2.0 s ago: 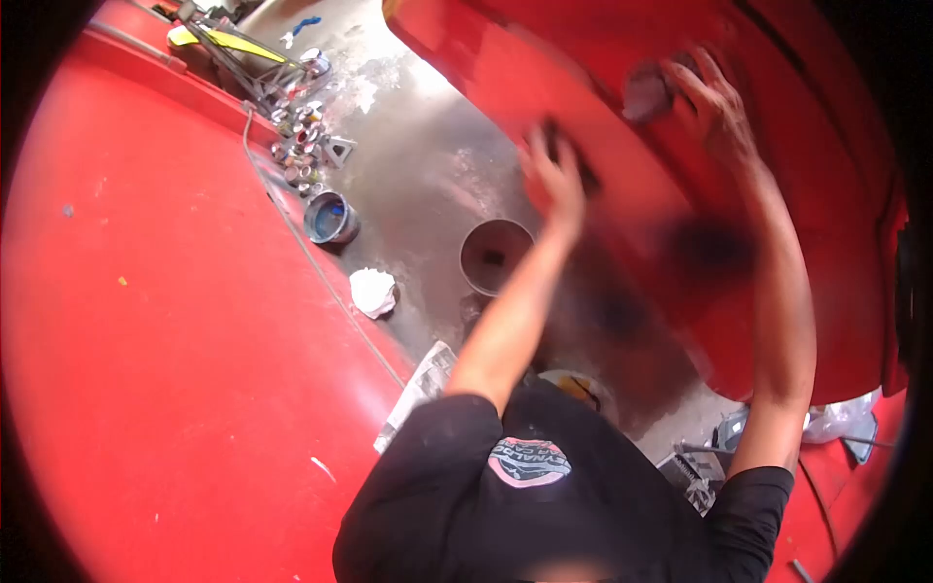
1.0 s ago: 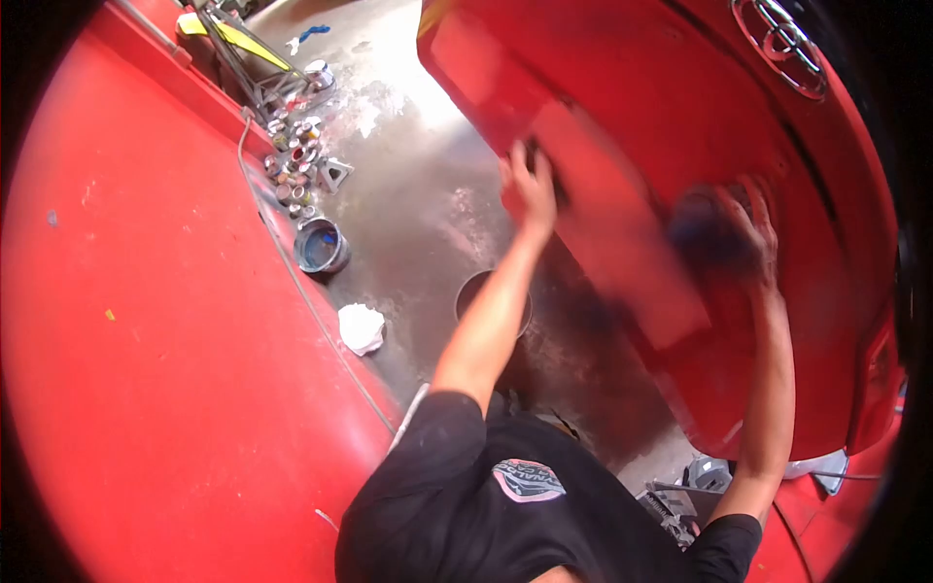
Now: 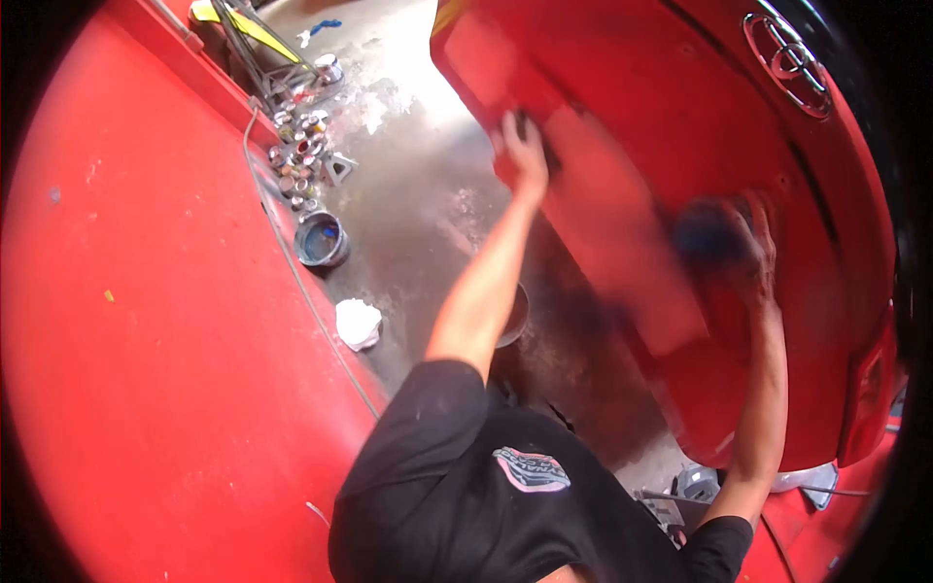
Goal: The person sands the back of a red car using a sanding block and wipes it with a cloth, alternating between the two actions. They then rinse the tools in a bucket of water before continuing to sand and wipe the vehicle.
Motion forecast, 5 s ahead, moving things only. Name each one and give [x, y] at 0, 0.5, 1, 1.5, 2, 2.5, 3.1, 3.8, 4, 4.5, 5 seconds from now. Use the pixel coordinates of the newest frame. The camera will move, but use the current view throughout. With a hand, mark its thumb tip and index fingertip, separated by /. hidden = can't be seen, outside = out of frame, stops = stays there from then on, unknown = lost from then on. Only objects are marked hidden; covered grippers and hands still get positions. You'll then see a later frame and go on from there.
dark sanding block: [536, 141] [575, 201] [564, 177] [556, 120] [545, 96] [565, 128] [576, 151] [589, 176] [574, 126] [554, 97] [577, 147]
left hand: [532, 128]/[515, 118] [567, 181]/[548, 161] [566, 166]/[548, 149] [547, 95]/[528, 81] [540, 76]/[524, 72] [551, 104]/[537, 96] [578, 136]/[557, 120] [587, 162]/[562, 139] [566, 104]/[550, 94] [552, 82]/[530, 73] [570, 127]/[548, 114]

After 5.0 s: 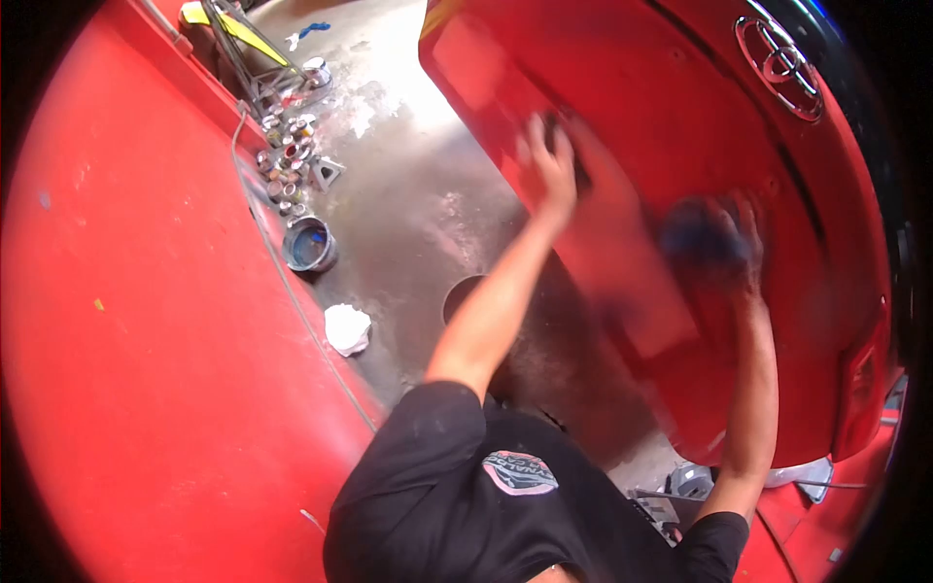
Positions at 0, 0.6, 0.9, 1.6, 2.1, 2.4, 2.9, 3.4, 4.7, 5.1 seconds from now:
dark sanding block: [566, 152] [591, 224] [590, 233] [578, 139] [573, 185] [539, 144] [536, 160] [542, 199] [558, 215] [549, 208]
left hand: [558, 132]/[536, 118] [587, 198]/[569, 177] [593, 218]/[568, 194] [574, 121]/[553, 114] [568, 165]/[546, 147] [542, 132]/[532, 124] [533, 144]/[514, 137] [536, 181]/[516, 165] [564, 203]/[542, 183] [549, 194]/[533, 176]

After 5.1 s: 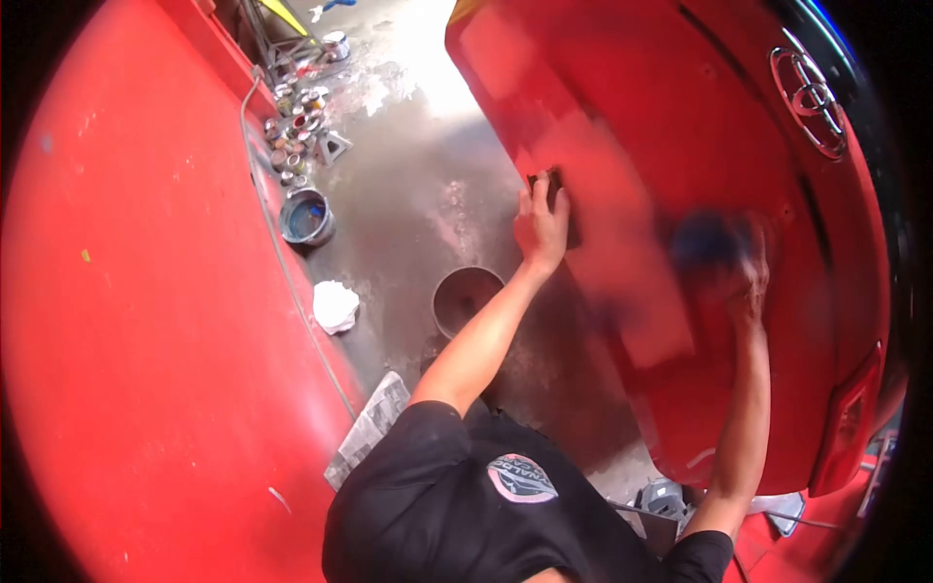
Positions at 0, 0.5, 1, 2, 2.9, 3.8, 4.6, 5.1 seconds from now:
dark sanding block: [558, 206] [548, 176] [568, 149] [580, 212] [596, 219] [668, 222] [706, 293] [703, 354]
grey wiping cloth: [709, 240] [709, 237] [708, 245] [696, 239] [700, 241] [712, 237] [691, 233] [700, 281]
left hand: [560, 192]/[546, 171] [548, 157]/[531, 141] [564, 129]/[544, 114] [579, 193]/[556, 171] [593, 193]/[582, 182] [665, 192]/[664, 165] [678, 253]/[709, 196] [693, 240]/[712, 239]
right hand: [725, 250]/[726, 214] [728, 251]/[726, 213] [724, 247]/[722, 211] [720, 250]/[724, 218] [723, 246]/[724, 218] [706, 265]/[741, 222] [702, 331]/[731, 319] [680, 373]/[702, 374]

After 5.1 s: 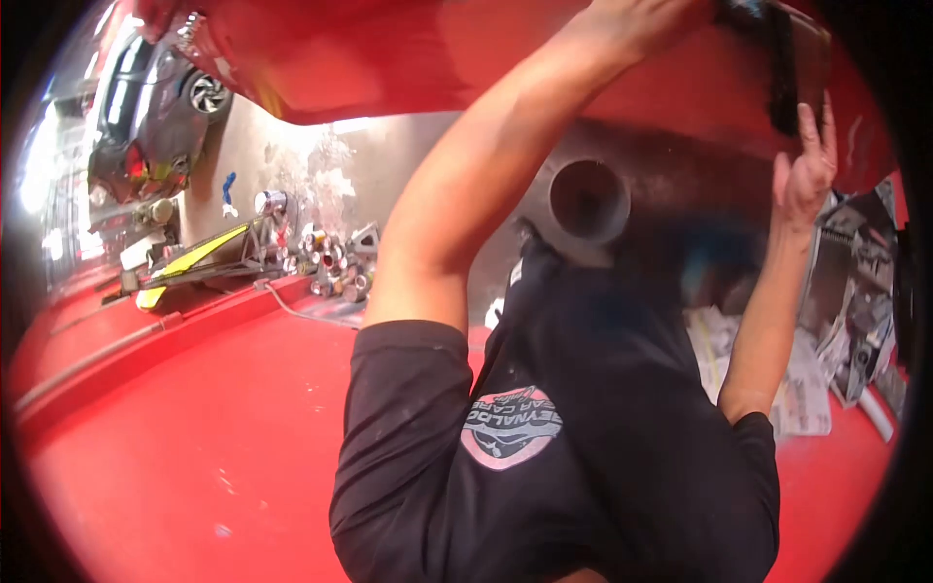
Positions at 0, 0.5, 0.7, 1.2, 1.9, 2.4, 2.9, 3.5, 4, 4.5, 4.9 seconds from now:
dark sanding block: [799, 70] [667, 64] [591, 11] [604, 3] outside [670, 109] [684, 118] [597, 92] [667, 61] [739, 56] [744, 42]
grey wiping cloth: [741, 15] outside outside outside outside outside outside outside outside outside outside
left hand: outside outside outside outside [520, 3]/outside [488, 13]/outside outside outside outside outside outside
right hand: [805, 109]/[815, 88] [671, 54]/[690, 13] [643, 35]/outside [648, 10]/outside outside/[680, 16] [660, 91]/[740, 141] [668, 101]/[718, 130] [621, 80]/[668, 100] [684, 52]/[727, 74] [713, 49]/[741, 63] [751, 40]/[778, 59]

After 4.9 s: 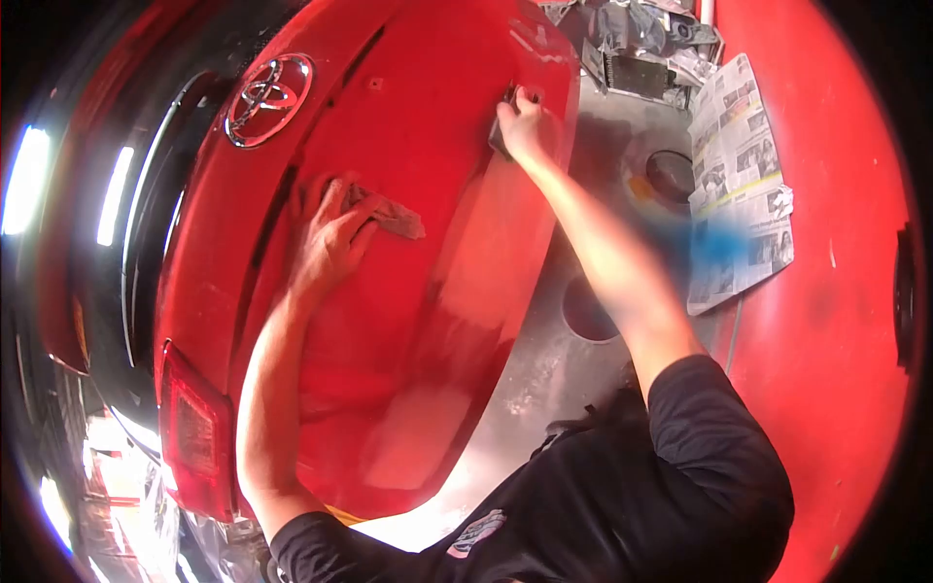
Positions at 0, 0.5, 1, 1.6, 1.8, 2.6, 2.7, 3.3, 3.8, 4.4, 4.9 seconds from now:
dark sanding block: [504, 122] [516, 198] [533, 216] [549, 125] [548, 201] [550, 188] [553, 145] [543, 141] [531, 198] [524, 116] [546, 112]
grey wiping cloth: [379, 210] [381, 210] [384, 208] [389, 204] [389, 203] [388, 198] [387, 198] [388, 196] [384, 198] [387, 195] [393, 193]
left hand: [368, 225]/[377, 199] [368, 223]/[378, 196] [370, 222]/[377, 193] [374, 216]/[379, 186] [374, 213]/[377, 184] [368, 211]/[378, 178] [367, 210]/[377, 178] [372, 206]/[378, 179] [370, 206]/[375, 182] [379, 204]/[380, 177] [378, 202]/[383, 174]
right hand: [504, 117]/[513, 102] [514, 187]/[531, 158] [527, 189]/[542, 163] [543, 118]/[557, 107] [545, 172]/[560, 144] [548, 162]/[562, 139] [548, 134]/[561, 116] [537, 138]/[551, 115] [527, 180]/[542, 150] [519, 101]/[522, 91] [542, 109]/[551, 94]

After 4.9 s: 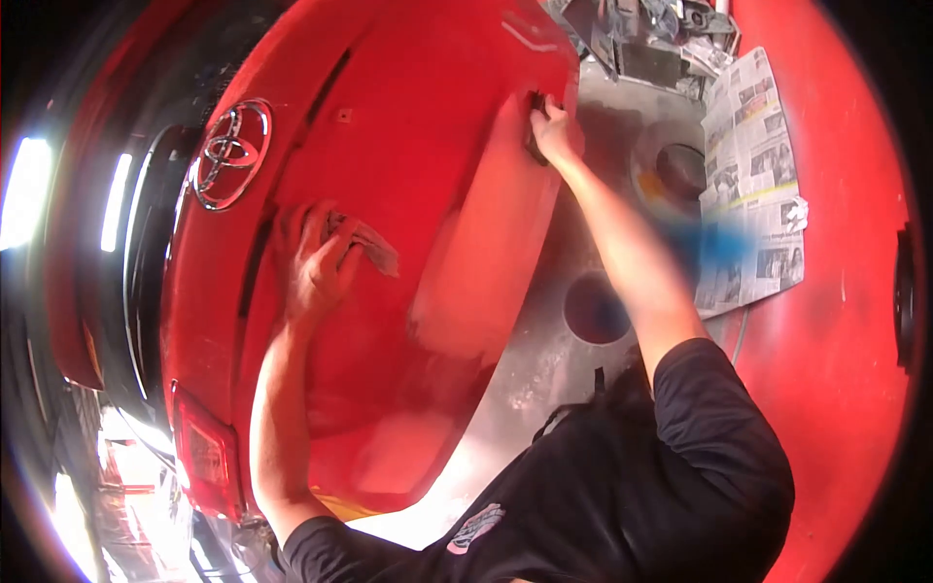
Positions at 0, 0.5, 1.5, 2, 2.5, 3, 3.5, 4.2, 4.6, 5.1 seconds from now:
dark sanding block: [538, 125] [542, 161] [534, 194] [520, 140] [515, 144] [513, 217] [515, 210] [533, 182] [540, 175] [535, 219]
right hand: [532, 123]/[544, 104] [538, 156]/[551, 133] [531, 174]/[543, 151] [516, 141]/[530, 119] [510, 145]/[521, 121] [505, 202]/[524, 165] [505, 187]/[522, 154] [525, 183]/[539, 157] [535, 169]/[546, 152] [534, 198]/[549, 169]

